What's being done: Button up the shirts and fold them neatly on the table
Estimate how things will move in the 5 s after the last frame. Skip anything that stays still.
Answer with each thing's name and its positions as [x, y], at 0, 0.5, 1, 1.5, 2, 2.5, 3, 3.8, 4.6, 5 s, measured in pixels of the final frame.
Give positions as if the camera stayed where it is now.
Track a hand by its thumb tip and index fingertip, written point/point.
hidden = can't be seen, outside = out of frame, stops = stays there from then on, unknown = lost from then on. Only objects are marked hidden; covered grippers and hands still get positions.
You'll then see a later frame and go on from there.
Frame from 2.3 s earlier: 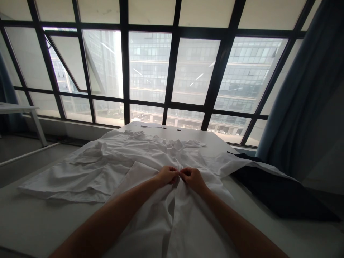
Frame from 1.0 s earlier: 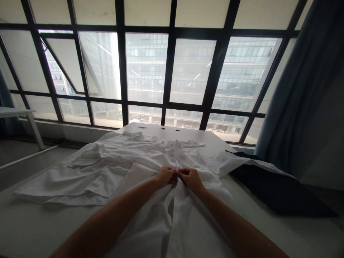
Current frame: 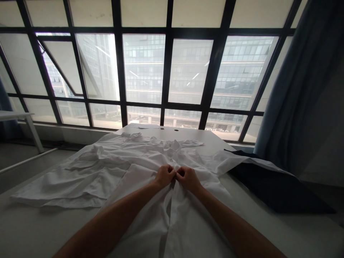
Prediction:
white button-up shirt: [174, 186] [175, 185] [175, 186] [175, 186] [175, 186] [174, 186] [176, 177] stops
left hand: [174, 171]/[174, 173] [175, 173]/[173, 170] [175, 174]/[174, 172] [175, 174]/[173, 173] [175, 174]/[174, 175] [172, 174]/[170, 169] [159, 149]/[156, 149] [158, 142]/[157, 143] [169, 154]/[167, 155] [168, 151]/[167, 147]
right hand: [176, 173]/[176, 176] [179, 172]/[177, 175] [178, 173]/[178, 176] [178, 173]/[179, 175] [179, 173]/[180, 176] [182, 172]/[183, 168] [185, 155]/[187, 161] [194, 149]/[194, 150] [169, 143]/[171, 142] [183, 150]/[181, 146]

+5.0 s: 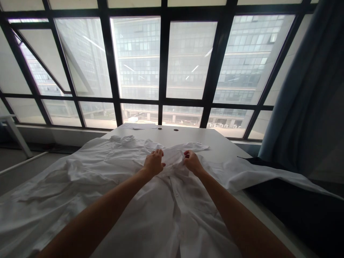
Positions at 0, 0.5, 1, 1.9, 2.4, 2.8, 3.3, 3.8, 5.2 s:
white button-up shirt: [175, 197] [176, 197] [176, 199] [177, 200] [177, 200] [177, 200] [177, 203] [178, 204] [177, 201]
left hand: [166, 164]/[164, 158] [178, 149]/[177, 151] [177, 157]/[169, 160] [171, 158]/[171, 158] [173, 151]/[170, 153] [168, 142]/[166, 144] [185, 167]/[181, 163] [183, 169]/[179, 168] [168, 161]/[166, 163]
right hand: [185, 161]/[183, 155] [188, 157]/[186, 155] [182, 154]/[186, 163] [193, 159]/[191, 149] unknown

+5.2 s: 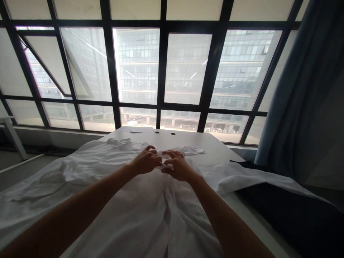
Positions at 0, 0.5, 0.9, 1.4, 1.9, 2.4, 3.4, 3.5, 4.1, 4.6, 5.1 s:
white button-up shirt: [168, 202] [168, 202] [167, 203] [168, 202] [165, 188] [168, 175] [166, 190] [165, 194] [165, 201] [165, 203] [164, 211]
left hand: [161, 163]/[159, 165] [158, 161]/[156, 161] [158, 166]/[163, 161] [155, 159]/[152, 162] [157, 144]/[153, 150] [158, 137]/[152, 133] [164, 224]/[164, 203] [164, 237]/[164, 214] outside outside outside
right hand: [164, 171]/[164, 167] [162, 171]/[164, 172] [172, 162]/[168, 155] [179, 159]/[179, 160] [177, 147]/[176, 144] [168, 141]/[172, 135] [166, 214]/[169, 205] [165, 220]/[170, 209] [173, 238]/[169, 227] [174, 234]/[169, 222] [178, 252]/[170, 236]

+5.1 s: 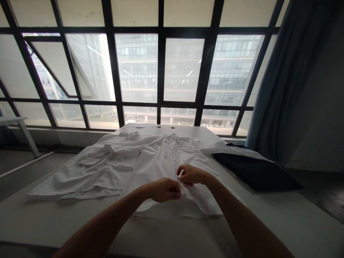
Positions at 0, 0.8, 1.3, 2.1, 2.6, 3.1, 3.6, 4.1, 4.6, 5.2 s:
left hand: [180, 197]/[179, 199] [175, 166]/[174, 168] [176, 167]/[175, 172] [176, 164]/[173, 170] [177, 164]/[174, 170] [175, 164]/[175, 168] [176, 162]/[175, 167] [175, 165]/[174, 168] [176, 162]/[176, 165] [159, 166]/[155, 161]
right hand: [182, 182]/[177, 177] [176, 167]/[178, 172] [179, 164]/[178, 167] [176, 165]/[176, 167] [175, 165]/[177, 166] [175, 165]/[176, 166] [176, 165]/[177, 166] [176, 165]/[177, 167] [178, 164]/[180, 168] [198, 166]/[203, 162]

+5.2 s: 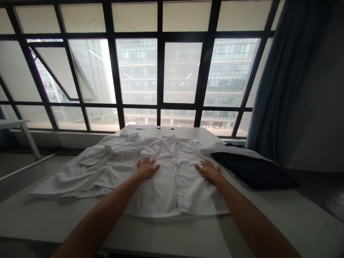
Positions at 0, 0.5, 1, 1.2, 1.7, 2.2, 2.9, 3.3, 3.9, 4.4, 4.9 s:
white button-up shirt: [176, 163] [175, 165] [175, 173] [175, 175] [174, 170] [174, 166] [175, 165] [176, 164] [175, 166] [174, 168] [175, 170]
left hand: [158, 166]/[155, 161] [143, 169]/[143, 160] [132, 183]/[134, 173] [153, 161]/[150, 159] [156, 148]/[152, 151] [158, 148]/[157, 148] [158, 148]/[157, 148] [158, 148]/[157, 148] [158, 148]/[157, 148] [154, 140]/[153, 139] [148, 139]/[147, 138]
right hand: [196, 165]/[201, 162] [210, 172]/[213, 172] [216, 183]/[215, 174] [199, 167]/[202, 162] [184, 145]/[187, 143] [175, 139]/[174, 139] [174, 143]/[171, 142] [170, 137]/[172, 136] [183, 142]/[187, 142] [189, 142]/[190, 141] [194, 141]/[195, 141]

